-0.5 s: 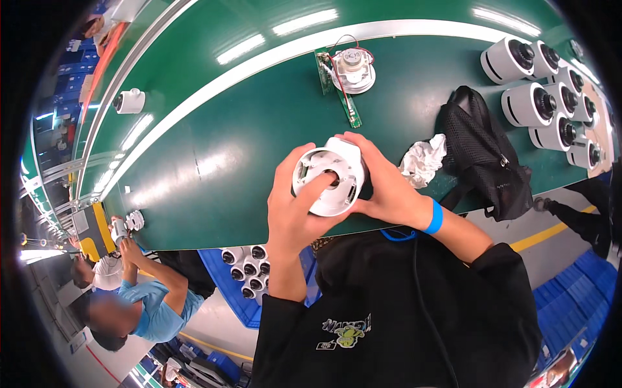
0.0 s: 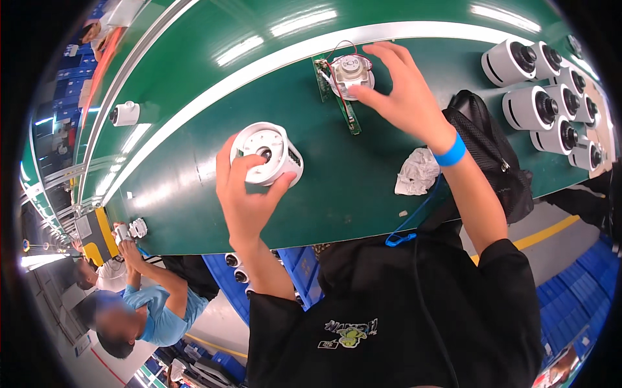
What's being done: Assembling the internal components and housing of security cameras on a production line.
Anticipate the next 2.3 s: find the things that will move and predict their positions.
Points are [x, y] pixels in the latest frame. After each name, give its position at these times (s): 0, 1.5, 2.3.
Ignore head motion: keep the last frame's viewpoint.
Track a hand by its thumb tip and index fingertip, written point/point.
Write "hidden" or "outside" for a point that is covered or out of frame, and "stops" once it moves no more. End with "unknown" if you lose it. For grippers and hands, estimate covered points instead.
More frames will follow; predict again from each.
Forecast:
white cylindrical camera housing: [271, 156] [284, 162] [338, 172]
white round insert with center hole: [260, 153] [283, 159] [279, 212]
white speaker module with wired green circuit boards: [351, 76] [383, 93] [367, 80]
left hand: [289, 173]/[260, 160] [314, 175]/[274, 163] [320, 215]/[277, 217]
right hand: [354, 90]/[366, 51] [388, 53]/[386, 56] [355, 203]/[335, 141]

